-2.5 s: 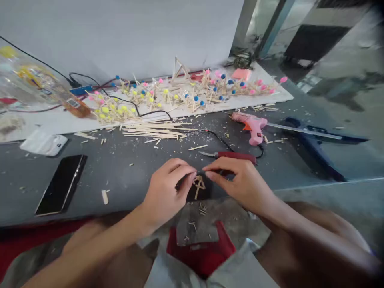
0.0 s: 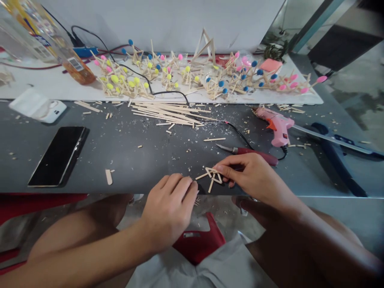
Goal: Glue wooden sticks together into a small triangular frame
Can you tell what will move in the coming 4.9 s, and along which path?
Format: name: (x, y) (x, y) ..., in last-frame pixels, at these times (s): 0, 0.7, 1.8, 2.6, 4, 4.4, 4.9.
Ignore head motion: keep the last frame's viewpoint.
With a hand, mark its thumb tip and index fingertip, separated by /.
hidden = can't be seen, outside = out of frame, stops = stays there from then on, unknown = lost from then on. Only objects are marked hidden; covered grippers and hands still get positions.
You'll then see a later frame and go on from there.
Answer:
small wooden stick frame: (212, 176) (213, 176) (212, 177) (219, 173) (235, 161) (235, 161) (230, 163)
left hand: (192, 191)/(198, 187) (203, 204)/(210, 188) (189, 191)/(198, 183) (193, 181)/(197, 180) (209, 193)/(207, 157) (225, 247)/(238, 234) (216, 224)/(222, 219)
right hand: (214, 167)/(213, 173) (216, 167)/(214, 172) (215, 167)/(214, 173) (224, 162)/(219, 168) (239, 146)/(237, 158) (240, 146)/(238, 157) (236, 148)/(233, 158)

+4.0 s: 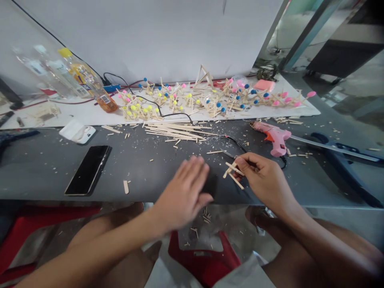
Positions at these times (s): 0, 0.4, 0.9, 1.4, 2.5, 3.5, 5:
small wooden stick frame: (233, 171) (234, 171) (230, 173) (217, 182) (217, 182) (219, 183) (214, 206)
left hand: (212, 200)/(209, 168) (228, 250)/(240, 240) (219, 229)/(225, 226) (190, 179)/(204, 178) (202, 213)/(206, 198) (206, 212)/(214, 200) (194, 202)/(196, 176)
right hand: (234, 158)/(235, 168) (235, 158)/(236, 168) (233, 159)/(232, 168) (221, 170)/(222, 174) (221, 171)/(220, 178) (219, 172)/(220, 181) (223, 229)/(203, 195)

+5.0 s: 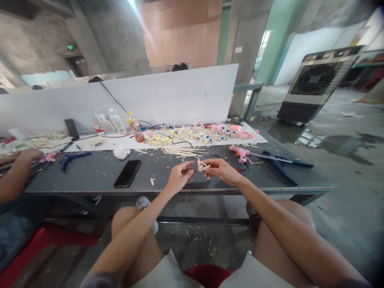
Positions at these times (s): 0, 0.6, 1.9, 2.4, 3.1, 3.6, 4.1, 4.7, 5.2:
small wooden stick frame: (202, 166) (200, 175) (193, 173) (195, 167) (192, 161) (191, 164) (192, 166) stops
pink hot glue gun: (241, 153) (241, 153) (241, 153) (238, 150) (233, 144) (227, 159) (221, 165) stops
left hand: (195, 170)/(196, 163) (201, 172)/(202, 169) (192, 169)/(194, 170) (191, 165)/(192, 166) (190, 159)/(190, 159) (188, 160)/(189, 159) (190, 161)/(191, 161) stops
right hand: (205, 170)/(198, 166) (205, 172)/(204, 173) (228, 169)/(229, 166) unknown

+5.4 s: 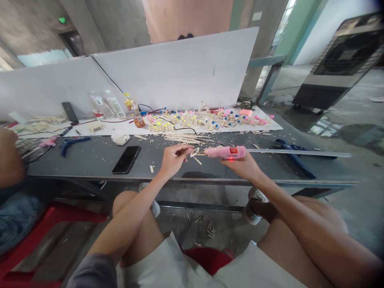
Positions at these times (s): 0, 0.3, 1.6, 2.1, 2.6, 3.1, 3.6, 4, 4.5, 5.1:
pink hot glue gun: (228, 153) (228, 153) (249, 139) stops
thin wooden stick: (212, 150) (212, 150) (212, 150) (212, 150) (212, 146) (211, 141) (203, 154) (201, 157) stops
left hand: (192, 149)/(194, 149) (193, 150)/(194, 149) (190, 148)/(192, 147) (187, 144)/(189, 143) (188, 145)/(189, 144) (188, 145)/(189, 145) (190, 147)/(192, 146) (191, 148)/(192, 147) stops
right hand: (222, 161)/(218, 159) (222, 161)/(224, 162) (244, 137)/(244, 137) (218, 148)/(212, 147) (210, 156)/(204, 151) (217, 145)/(218, 143) (203, 158)/(201, 161) (203, 158)/(199, 159) (202, 159)/(199, 161) (202, 160)/(200, 164)

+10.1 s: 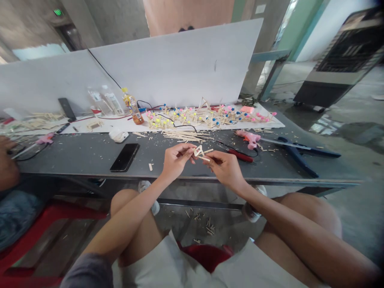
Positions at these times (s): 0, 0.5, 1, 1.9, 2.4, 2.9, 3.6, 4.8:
pink hot glue gun: (251, 138) (251, 138) (251, 138) (251, 138) (251, 138) (253, 133) (256, 124) (236, 148)
thin wooden stick: (205, 159) (204, 160) (205, 160) (206, 159) (205, 157) (201, 155) (199, 153) (202, 156)
right hand: (204, 158)/(202, 161) (205, 158)/(202, 161) (205, 158)/(202, 161) (207, 158)/(202, 160) (223, 143)/(220, 145) unknown

